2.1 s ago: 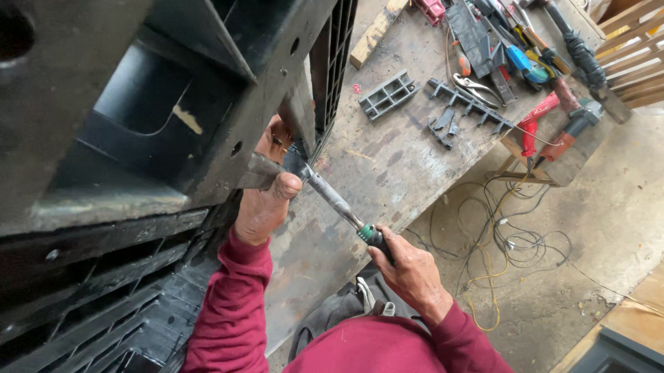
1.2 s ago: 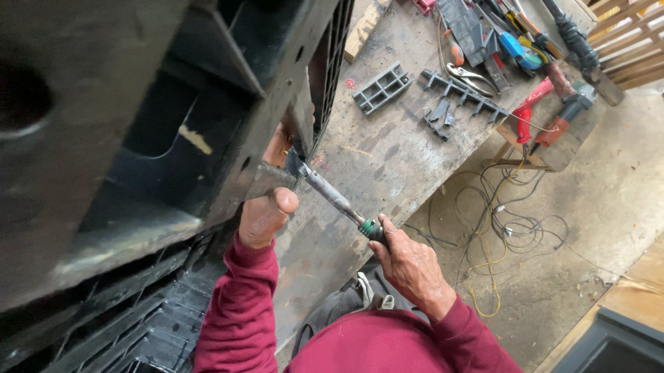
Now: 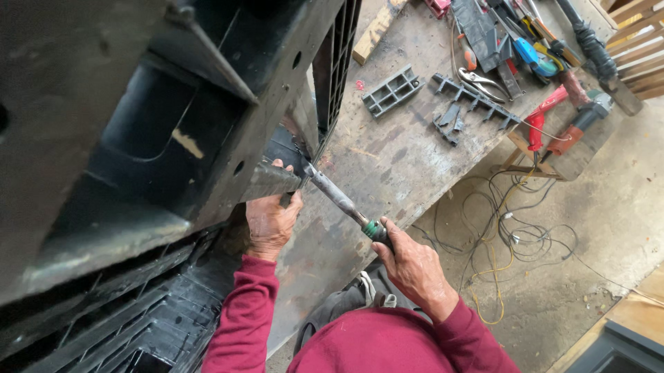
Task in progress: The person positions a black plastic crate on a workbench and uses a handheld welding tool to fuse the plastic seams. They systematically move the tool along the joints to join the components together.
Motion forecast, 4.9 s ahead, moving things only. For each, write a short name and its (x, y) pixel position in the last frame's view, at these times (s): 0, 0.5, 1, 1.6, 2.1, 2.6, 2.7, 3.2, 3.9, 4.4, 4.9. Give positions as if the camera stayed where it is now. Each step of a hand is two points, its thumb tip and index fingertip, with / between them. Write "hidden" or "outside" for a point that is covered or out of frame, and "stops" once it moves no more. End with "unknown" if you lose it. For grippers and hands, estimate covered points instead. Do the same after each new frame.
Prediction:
green and black soldering iron: (371, 229) (374, 233) (377, 231) (381, 227) (383, 224) (386, 222) (385, 222) (387, 221) (385, 229) (385, 237) (382, 232)
left hand: (297, 191)/(290, 171) (297, 191)/(288, 167) (297, 192)/(289, 169) (299, 193)/(297, 182) (299, 190)/(292, 182) (299, 194)/(289, 185) (299, 194)/(290, 185) (299, 195)/(299, 191) (302, 195)/(301, 185) (301, 195)/(297, 187) (301, 192)/(293, 184)
right hand: (377, 247)/(385, 218) (379, 254)/(389, 229) (382, 251)/(392, 222) (387, 247)/(395, 216) (390, 243)/(396, 213) (394, 238)/(397, 210) (395, 238)/(397, 210) (395, 237)/(396, 209) (392, 248)/(398, 223) (392, 256)/(399, 233) (387, 248)/(393, 229)

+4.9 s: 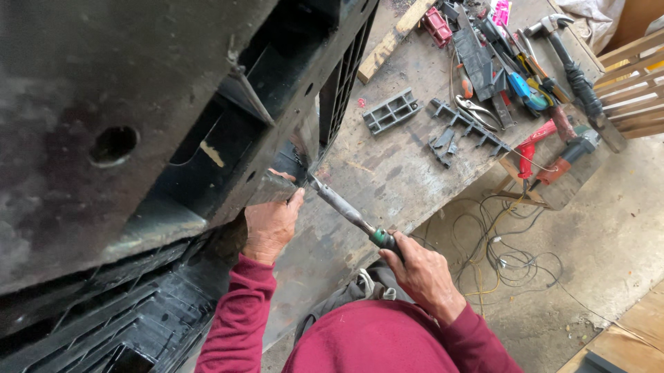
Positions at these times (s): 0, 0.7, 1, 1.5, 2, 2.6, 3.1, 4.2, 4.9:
green and black soldering iron: (379, 236) (378, 231) (374, 243) (354, 253) (339, 247) (332, 247) (335, 246) (341, 243) (343, 243)
left hand: (303, 193)/(296, 185) (300, 195)/(291, 186) (301, 194)/(289, 181) (285, 211)/(288, 208) (321, 254)/(346, 270) (317, 258)/(340, 258) (317, 255)/(338, 252) (304, 222)/(297, 213) (300, 196)/(296, 186)
right hand: (383, 252)/(389, 234) (385, 248)/(393, 231) (382, 259)/(384, 259) (367, 270)/(349, 279) (359, 255)/(325, 281) (340, 309)/(333, 270) (340, 302)/(342, 282) (341, 300)/(340, 276) (345, 296)/(344, 274)

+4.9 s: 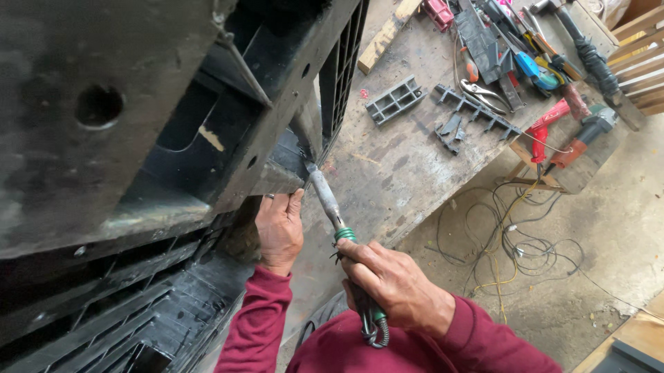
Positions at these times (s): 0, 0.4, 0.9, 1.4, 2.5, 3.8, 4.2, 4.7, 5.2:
green and black soldering iron: (345, 237) (333, 234) (332, 233) (337, 233) (367, 241) (336, 239) (387, 231) (493, 100) outside
left hand: (301, 191)/(296, 182) (299, 189)/(296, 187) (296, 185)/(295, 175) (292, 190)/(288, 172) (299, 191)/(290, 184) (298, 191)/(291, 181) (299, 190)/(292, 182) (300, 184)/(284, 176) (312, 155)/(306, 145)
right hand: (349, 291)/(347, 269) (333, 284)/(332, 262) (329, 285)/(330, 260) (340, 288)/(339, 266) (385, 289)/(378, 269) (344, 286)/(342, 264) (407, 264)/(410, 243) (546, 101)/(561, 74) outside

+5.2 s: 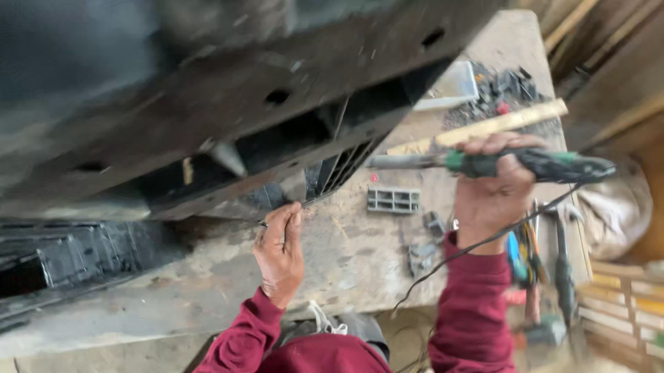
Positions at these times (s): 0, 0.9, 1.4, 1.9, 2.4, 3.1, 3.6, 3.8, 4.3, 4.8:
green and black soldering iron: (462, 162) (397, 120) (388, 130) (387, 129) (386, 123) (387, 128) (408, 127) stops
left hand: (294, 219)/(295, 208) (316, 194)/(304, 189) (317, 190)/(300, 182) (320, 192)/(299, 188) (320, 192)/(299, 187) (334, 192)/(318, 200) (385, 212)/(376, 192) (387, 207)/(380, 190) (391, 213)/(371, 200) (384, 211)/(383, 191)
right hand: (510, 159)/(515, 149) (396, 106)/(401, 94) (405, 128)/(399, 115) (402, 126)/(392, 112) (400, 118)/(391, 106) (412, 124)/(398, 112) (434, 127)/(426, 112) (433, 124)/(425, 110) (429, 120)/(420, 109) (432, 118)/(422, 108)

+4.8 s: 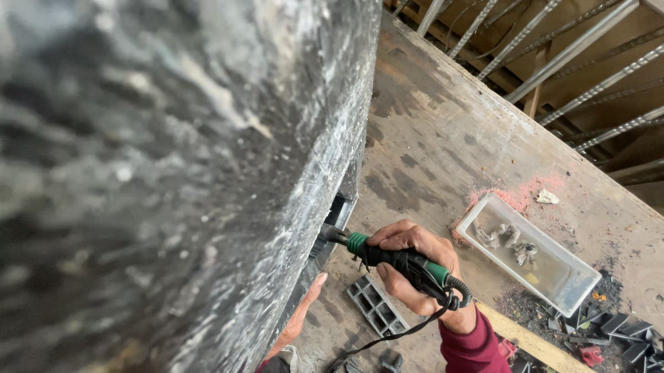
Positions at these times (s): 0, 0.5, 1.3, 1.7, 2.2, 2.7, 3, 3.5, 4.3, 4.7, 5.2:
green and black soldering iron: (358, 243) (356, 242) (356, 251) (359, 239) (363, 238) (343, 227) (341, 226) (370, 232) (363, 229) (369, 223) (398, 226)
left hand: (305, 294)/(316, 278) (300, 295)/(318, 279) (289, 314)/(310, 282) (294, 291)/(315, 274) (255, 245)/(255, 233) (256, 210)/(246, 197) (255, 200)/(244, 187) (258, 201)/(249, 180) (260, 197)/(251, 175) (280, 207)/(265, 186) (305, 221)/(299, 198)
right hand: (387, 269)/(387, 248) (387, 270)/(387, 248) (378, 282)/(382, 263) (386, 261)/(387, 242) (386, 266)/(391, 249) (365, 247)/(368, 226) (361, 250)/(369, 233) (396, 250)/(398, 230) (385, 252)/(391, 233) (392, 244)/(393, 224) (422, 257)/(431, 239)

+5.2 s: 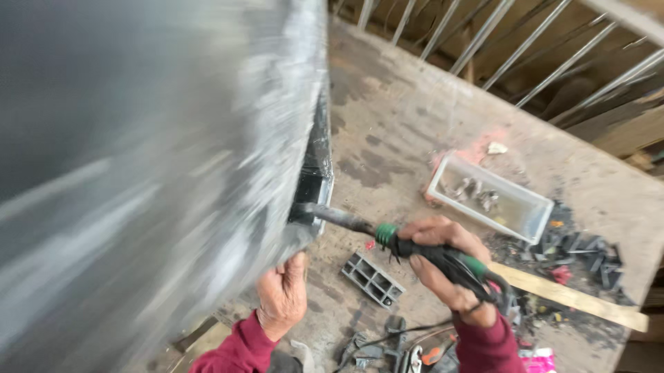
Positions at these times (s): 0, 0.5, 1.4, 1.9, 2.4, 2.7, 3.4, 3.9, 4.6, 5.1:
green and black soldering iron: (387, 235) (390, 211) (376, 226) (368, 212) (364, 228) (395, 247) (278, 331) (98, 273) (66, 251) (12, 224)
left hand: (299, 247)/(287, 224) (315, 259)/(299, 250) (315, 264)/(298, 254) (314, 264)/(298, 251) (318, 262)/(304, 246) (311, 253)/(307, 239) (184, 254)/(190, 243) (92, 286)/(115, 315) (66, 280)/(91, 270) outside
right hand: (415, 260)/(419, 242) (416, 229)/(420, 210) (387, 248)/(403, 232) (385, 236)/(394, 219) (384, 250)/(389, 230) (410, 274)/(424, 261) (295, 355)/(308, 343) (79, 307)/(89, 283) (133, 276)/(145, 254) (23, 236)/(45, 236)

